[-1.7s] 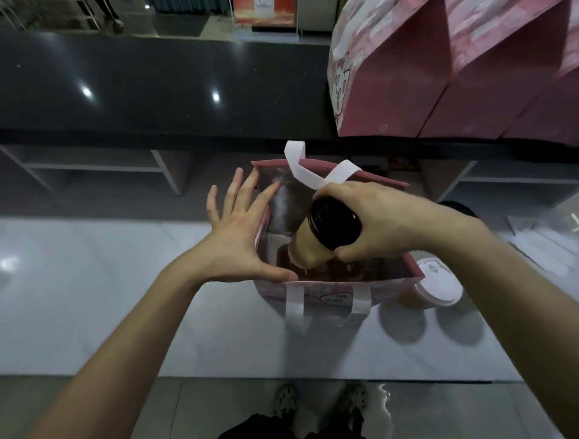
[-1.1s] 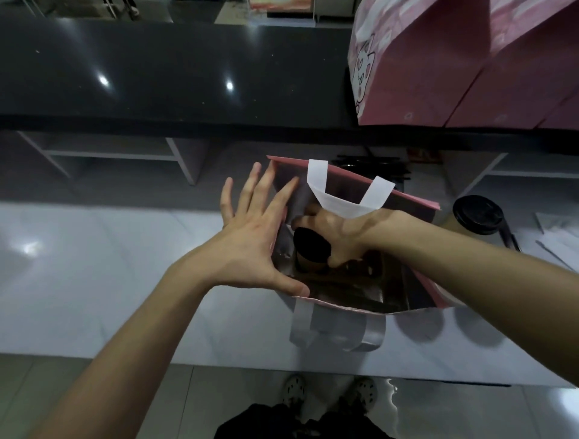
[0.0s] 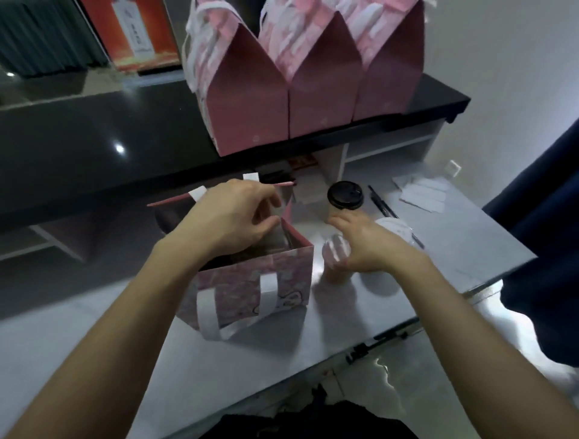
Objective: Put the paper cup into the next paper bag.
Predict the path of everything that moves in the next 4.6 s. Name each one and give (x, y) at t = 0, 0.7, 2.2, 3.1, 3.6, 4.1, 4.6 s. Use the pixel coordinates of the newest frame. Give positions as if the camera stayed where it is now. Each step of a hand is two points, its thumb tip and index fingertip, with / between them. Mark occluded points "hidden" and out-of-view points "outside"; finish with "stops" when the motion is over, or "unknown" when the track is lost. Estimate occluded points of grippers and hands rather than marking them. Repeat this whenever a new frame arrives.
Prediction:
brown paper cup with black lid: (212, 268) (217, 260) (217, 260) (213, 259) (216, 279) (216, 291) (218, 286)
brown paper cup with white lid: (337, 260) (307, 166) (250, 257) (250, 256) (258, 264) (253, 277) (253, 273)
left hand: (281, 214)/(282, 201) (216, 249)/(212, 213) (232, 295)/(210, 204) (212, 262)/(207, 223) (198, 282)/(204, 273) (203, 286)/(222, 279) (203, 280)/(226, 267)
right hand: (333, 254)/(329, 220) (294, 164)/(288, 127) (263, 265)/(228, 226) (262, 264)/(239, 231) (272, 268)/(247, 235) (271, 277)/(258, 264) (268, 275)/(258, 264)

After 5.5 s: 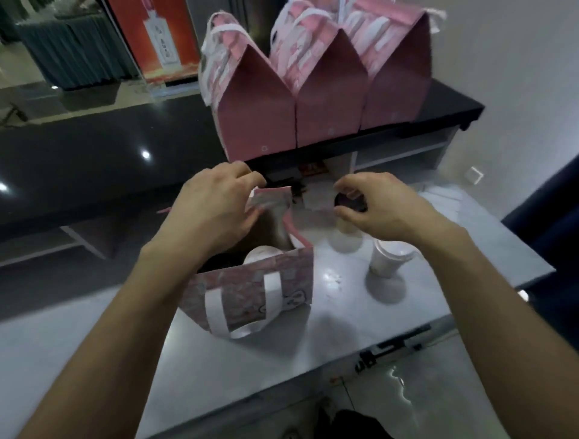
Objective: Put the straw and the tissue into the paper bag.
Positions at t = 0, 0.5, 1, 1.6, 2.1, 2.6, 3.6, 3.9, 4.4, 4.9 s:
black wrapped straws: (401, 220) (411, 225) (421, 200) (403, 195) (421, 186) (414, 181) (442, 171) (433, 168) (429, 169) (407, 167)
white paper tissues: (443, 199) (443, 199) (443, 199) (443, 199) (443, 199) (436, 201) (472, 179) (454, 186) (450, 190) (424, 183)
left hand: (265, 199)/(266, 176) (373, 199)/(368, 183) (407, 191)/(399, 193) (401, 185)/(402, 193) (420, 182)/(423, 191) (412, 180)/(416, 188) (459, 189)/(443, 181) (443, 187)/(430, 169) (435, 187)/(430, 178) (410, 179)/(406, 180)
right hand: (334, 208)/(334, 187) (423, 233)/(426, 235) (423, 211)/(429, 213) (424, 229)/(426, 233) (432, 203)/(433, 209) (448, 204)/(444, 206) (482, 172)/(480, 177) (464, 182)/(462, 176) (448, 196)/(446, 194) (442, 201)/(437, 201)

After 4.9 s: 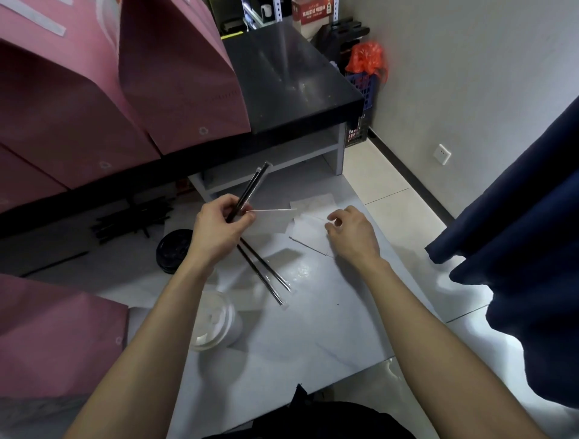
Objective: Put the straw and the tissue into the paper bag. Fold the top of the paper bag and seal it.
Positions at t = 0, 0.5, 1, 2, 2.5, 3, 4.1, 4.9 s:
pink patterned bag with white handles: (54, 342) (54, 342) (54, 342) (54, 342) (69, 344) (43, 347) (21, 345) (13, 355)
black wrapped straws: (246, 196) (243, 201) (243, 194) outside outside outside hidden hidden
white paper tissues: (271, 217) (271, 227) (277, 239) outside outside hidden hidden hidden
left hand: (254, 212)/(251, 212) (253, 219)/(248, 221) (259, 209)/(251, 207) outside outside outside outside outside
right hand: (331, 223)/(331, 220) (327, 215)/(327, 214) (286, 229)/(290, 220) outside outside outside outside/(17, 305) (22, 326)/(10, 290)

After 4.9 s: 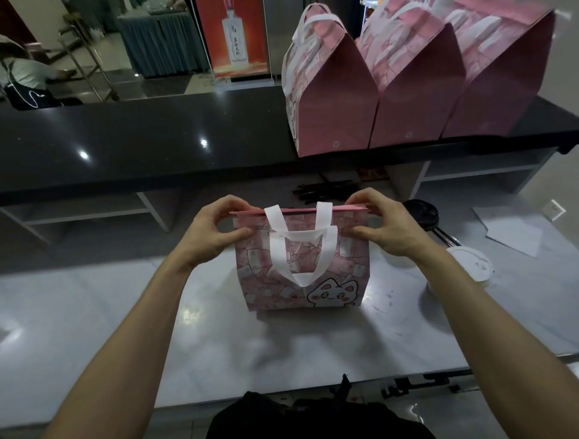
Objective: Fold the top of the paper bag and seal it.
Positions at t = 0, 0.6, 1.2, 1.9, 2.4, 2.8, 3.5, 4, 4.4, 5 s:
pink patterned bag with white handles: (303, 259) (302, 261) (302, 264) (299, 266) (302, 267) (296, 265) (294, 261) (292, 261) (294, 264) (292, 271)
left hand: (255, 232)/(251, 212) (256, 239)/(242, 223) (255, 232)/(255, 227) (283, 202)/(275, 203) (285, 225)/(285, 225) (293, 237)/(283, 220) (247, 227)/(244, 221) (221, 224)/(229, 207) (277, 318)/(254, 325) (254, 327)/(245, 339)
right hand: (346, 233)/(349, 205) (341, 235)/(353, 219) (349, 229)/(351, 227) (307, 198)/(316, 194) (308, 228)/(310, 230) (296, 223)/(303, 223) (337, 228)/(342, 227) (328, 266)/(330, 257) (344, 294)/(339, 291) (347, 313)/(356, 323)

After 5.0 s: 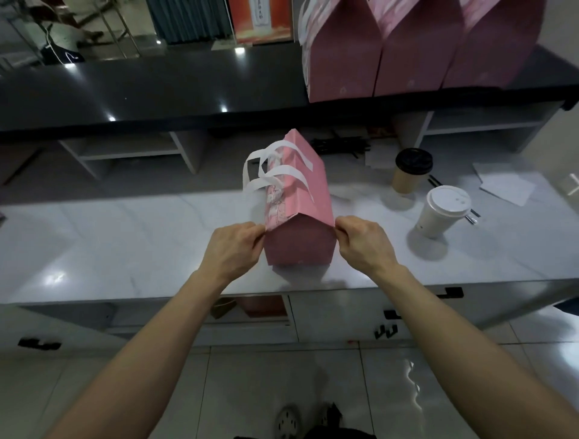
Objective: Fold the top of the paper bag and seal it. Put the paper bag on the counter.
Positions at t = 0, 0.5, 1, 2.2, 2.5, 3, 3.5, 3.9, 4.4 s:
pink patterned bag with white handles: (299, 204) (295, 201) (248, 146) (270, 53) (274, 51) (269, 49) stops
left hand: (264, 234)/(256, 242) (292, 261)/(261, 200) (242, 215)/(208, 140) (270, 87)/(236, 43) (270, 84)/(236, 41) (185, 192)/(179, 174) (45, 230)/(44, 215) outside outside
right hand: (340, 230)/(346, 237) (301, 255)/(328, 198) (254, 213)/(284, 142) (299, 175)/(309, 161) (295, 179)/(308, 162) (241, 191)/(249, 169) (109, 210)/(117, 190) outside outside

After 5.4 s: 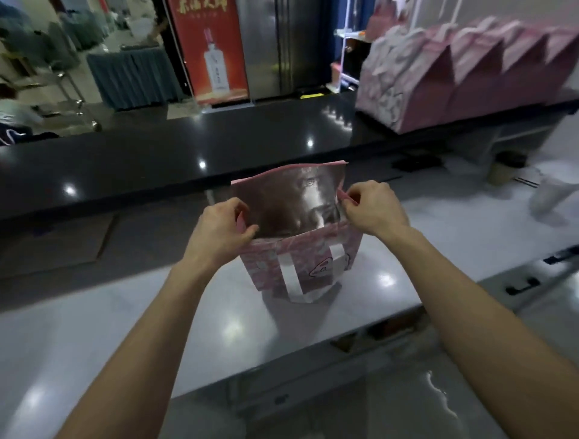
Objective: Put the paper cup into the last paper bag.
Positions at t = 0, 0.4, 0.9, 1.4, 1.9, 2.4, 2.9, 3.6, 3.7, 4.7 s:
pink patterned bag with white handles: (297, 231) (403, 212) (450, 192) (426, 208) (421, 211) (445, 204) (452, 203) (440, 199) (440, 199) (436, 207)
brown paper cup with black lid: (506, 168) (506, 168) (506, 168) (505, 163) (574, 76) (488, 169) (465, 192) (494, 173) (499, 170) (499, 170)
white paper cup with white lid: (551, 190) (551, 190) (551, 190) (551, 190) (551, 190) (551, 190) (551, 190) (551, 190) (551, 190) (562, 103)
left hand: (259, 226)/(249, 210) (395, 195)/(388, 183) (458, 167)/(443, 158) (477, 161)/(459, 160) (475, 161)/(461, 152) (508, 186)/(463, 142) (517, 183)/(469, 138) (504, 153)/(494, 137) (521, 150)/(511, 136) (506, 168)/(482, 141)
right hand: (346, 199)/(350, 212) (481, 176)/(479, 182) (538, 142)/(535, 159) (502, 170)/(505, 154) (578, 64)/(570, 66) (498, 177)/(468, 159) (477, 200)/(441, 182) (546, 122)/(534, 123) (562, 133)/(545, 132) outside/(548, 84)

